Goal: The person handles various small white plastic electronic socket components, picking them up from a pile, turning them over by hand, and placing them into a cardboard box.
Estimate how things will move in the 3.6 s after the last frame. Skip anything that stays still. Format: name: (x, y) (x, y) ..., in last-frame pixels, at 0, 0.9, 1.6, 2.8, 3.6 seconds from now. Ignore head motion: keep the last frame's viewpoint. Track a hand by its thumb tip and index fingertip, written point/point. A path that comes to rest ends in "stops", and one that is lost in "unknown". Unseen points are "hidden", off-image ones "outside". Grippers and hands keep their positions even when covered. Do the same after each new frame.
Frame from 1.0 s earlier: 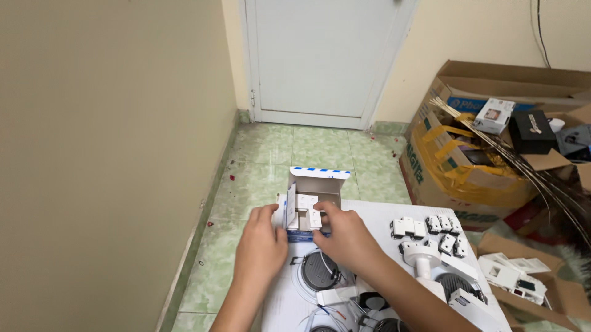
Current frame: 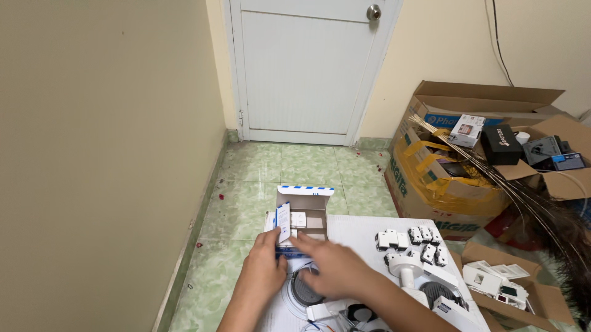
blue and white cardboard box: (303, 219) (301, 229) (301, 230) (343, 208) (300, 241)
blue and white cardboard box: hidden (302, 255) (302, 255) (303, 235) (284, 221)
left hand: (282, 258)/(279, 228) (284, 264)/(289, 251) (280, 256)/(283, 238) (295, 263)/(284, 212) (279, 252)/(263, 203)
right hand: (303, 275)/(289, 237) (323, 246)/(315, 233) (327, 247)/(313, 240) (358, 231)/(349, 189) (308, 259)/(304, 209)

